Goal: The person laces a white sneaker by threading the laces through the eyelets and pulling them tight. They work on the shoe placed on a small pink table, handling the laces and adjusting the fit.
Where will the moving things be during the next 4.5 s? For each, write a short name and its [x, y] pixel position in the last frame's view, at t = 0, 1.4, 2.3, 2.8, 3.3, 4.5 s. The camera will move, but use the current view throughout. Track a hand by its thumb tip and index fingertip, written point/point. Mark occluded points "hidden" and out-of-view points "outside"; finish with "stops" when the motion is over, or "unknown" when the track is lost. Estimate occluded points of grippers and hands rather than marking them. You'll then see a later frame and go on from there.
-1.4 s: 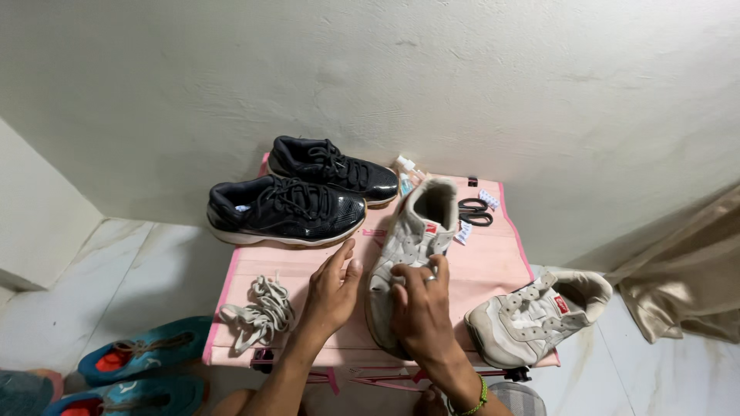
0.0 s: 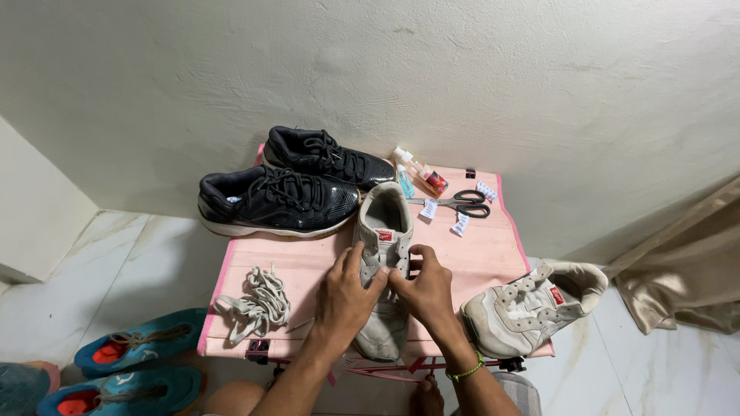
white shoelace: [266, 295] [266, 295] [266, 295] [260, 292] [263, 284] [371, 267]
left hand: [382, 271]/[363, 241] [374, 285]/[374, 268] [358, 310]/[350, 292] [358, 302]/[353, 295] [353, 296]/[353, 300] [383, 276]/[381, 263]
right hand: [394, 272]/[412, 251] [392, 278]/[399, 268] [268, 290]/[256, 278] [272, 306]/[259, 303] [275, 256]/[276, 255] [403, 252]/[407, 242]

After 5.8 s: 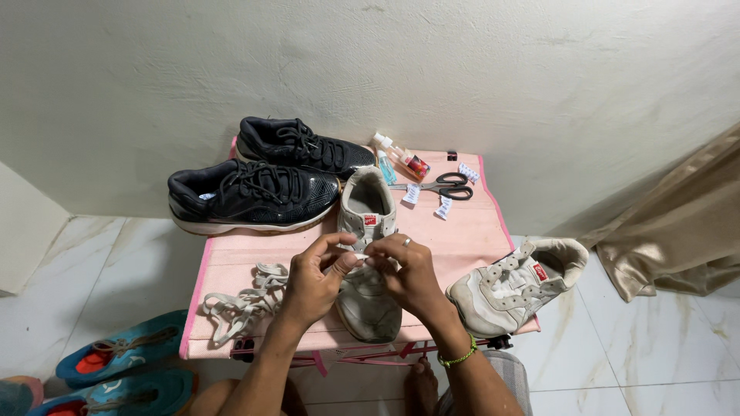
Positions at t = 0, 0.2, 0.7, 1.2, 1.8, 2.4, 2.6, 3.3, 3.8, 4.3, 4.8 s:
white shoelace: [358, 261] [374, 242] [359, 261] [372, 245] [360, 256] [356, 243] [348, 240] [349, 248] [347, 255] [357, 260] [367, 245]
left hand: [357, 254]/[357, 239] [343, 249]/[346, 242] [350, 252]/[354, 248] [340, 244]/[343, 242] [360, 256]/[361, 242] [342, 240]/[346, 235] [333, 236]/[338, 233] [322, 245]/[323, 257] [357, 267]/[347, 261] [340, 252]/[340, 250] [363, 259]/[365, 252]
right hand: [365, 258]/[362, 256] [438, 219]/[435, 217] [373, 258]/[369, 254] [422, 218]/[422, 218] [371, 250]/[374, 246] [362, 263]/[361, 248] [342, 304]/[345, 282] [377, 254]/[375, 249] [372, 275]/[366, 275] [377, 275]/[372, 233] [366, 260]/[369, 242]

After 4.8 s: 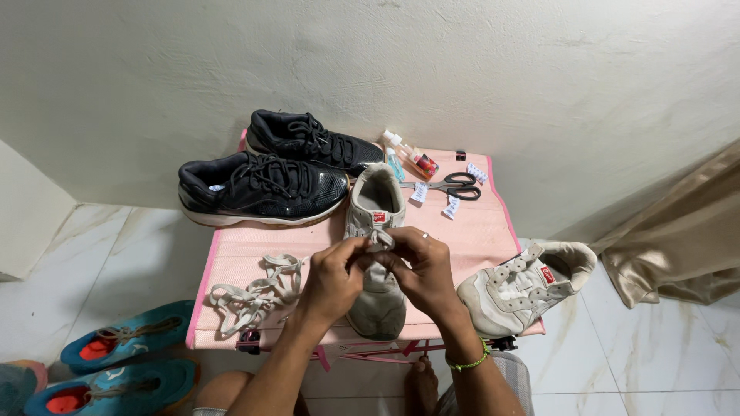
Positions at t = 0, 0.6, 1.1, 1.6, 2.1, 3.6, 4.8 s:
white shoelace: [377, 242] [373, 242] [305, 227] [317, 230] [327, 235] [318, 232] [310, 233]
left hand: [372, 255]/[374, 248] [369, 255]/[355, 218] [305, 220]/[296, 215] [329, 234]/[318, 233] [328, 234]/[334, 225] [348, 249]/[347, 249] [325, 260]/[342, 249]
right hand: [375, 256]/[379, 238] [385, 249]/[384, 239] [364, 256]/[364, 245] [351, 265]/[352, 258] [345, 262]/[343, 260] [374, 258]/[377, 245] [380, 259]/[375, 253]

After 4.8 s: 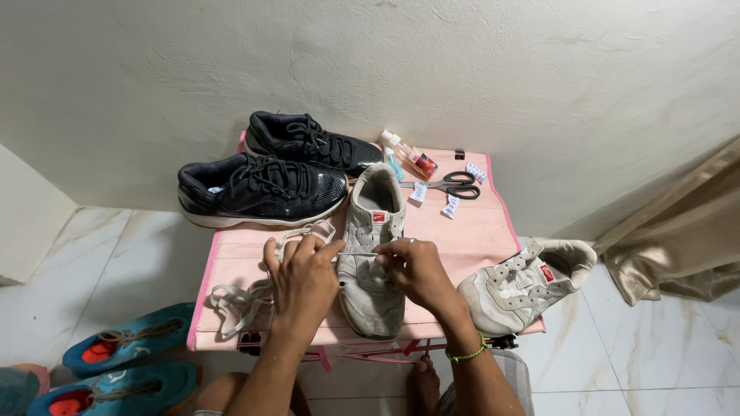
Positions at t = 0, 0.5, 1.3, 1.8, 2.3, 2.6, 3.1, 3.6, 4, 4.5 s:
white shoelace: [310, 233] [295, 249] stops
left hand: [326, 261]/[342, 249] [382, 265]/[375, 233] [370, 252]/[373, 252] [372, 258]/[375, 255] [358, 281]/[351, 288] [358, 283]/[349, 294] [357, 292]/[349, 298] [353, 297]/[357, 287] [341, 293]/[352, 282] [357, 271]/[362, 276]
right hand: [380, 259]/[375, 253] [381, 253]/[376, 253] [375, 253]/[373, 252] [377, 254]/[380, 260] [378, 279]/[371, 276] [373, 284]/[365, 279] [371, 288]/[361, 278] [370, 286]/[368, 286] [369, 287]/[370, 288] [370, 270]/[367, 269]

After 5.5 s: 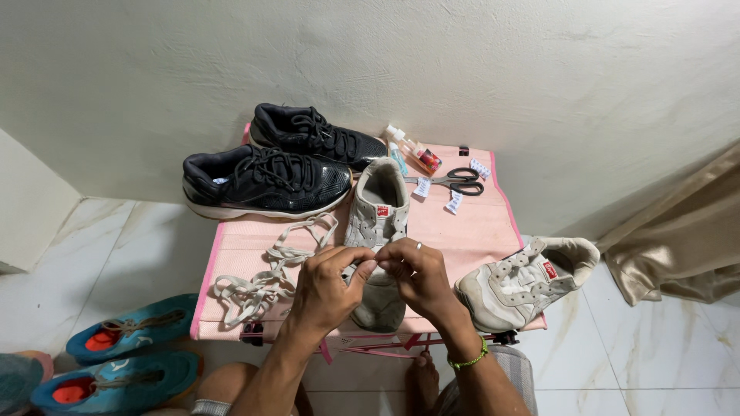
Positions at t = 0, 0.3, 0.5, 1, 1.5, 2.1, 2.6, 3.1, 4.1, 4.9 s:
left hand: [374, 259]/[378, 257] [371, 259]/[371, 257] [373, 260]/[375, 258] [374, 260]/[376, 258] [372, 258]/[375, 261] [370, 257]/[373, 265] [374, 261]/[375, 262] [359, 274]/[355, 277] [363, 283]/[360, 287] [354, 248]/[350, 247]
right hand: [378, 259]/[375, 261] [400, 247]/[394, 247] [379, 263]/[378, 260] [382, 258]/[380, 259] [391, 252]/[387, 256] [375, 267]/[373, 262] [383, 257]/[380, 261] [381, 270]/[377, 268] [373, 277]/[370, 274] [369, 273]/[372, 269]

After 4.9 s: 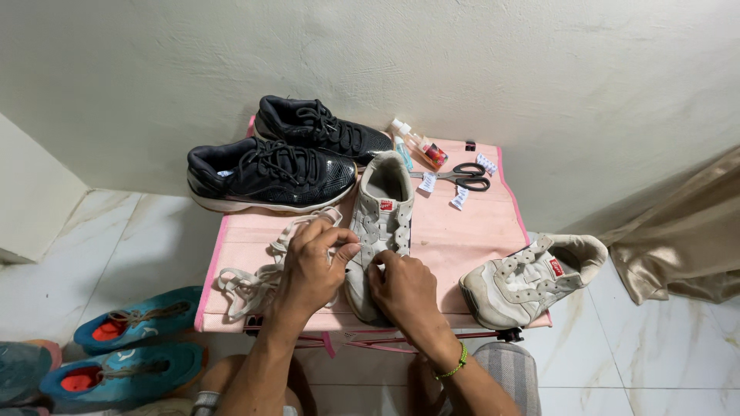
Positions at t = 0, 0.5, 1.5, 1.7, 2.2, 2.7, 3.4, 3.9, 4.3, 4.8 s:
white shoelace: [295, 233] [304, 229] [308, 223] [305, 225] [303, 228] [301, 232] stops
left hand: [358, 243]/[354, 242] [339, 231]/[338, 228] [340, 241]/[339, 240] [347, 245]/[346, 243] [355, 254]/[358, 249] [353, 241]/[355, 238] [380, 258]/[375, 242] [373, 254]/[370, 238] [368, 241]/[372, 239] [374, 252]/[378, 248]
right hand: [374, 269]/[377, 264] [371, 271]/[373, 262] [329, 298]/[327, 301] [356, 273]/[348, 270] [374, 249]/[380, 240] [387, 254]/[382, 243] [380, 253]/[380, 246] [380, 257]/[381, 246] [382, 256]/[383, 247] [380, 250]/[383, 240]

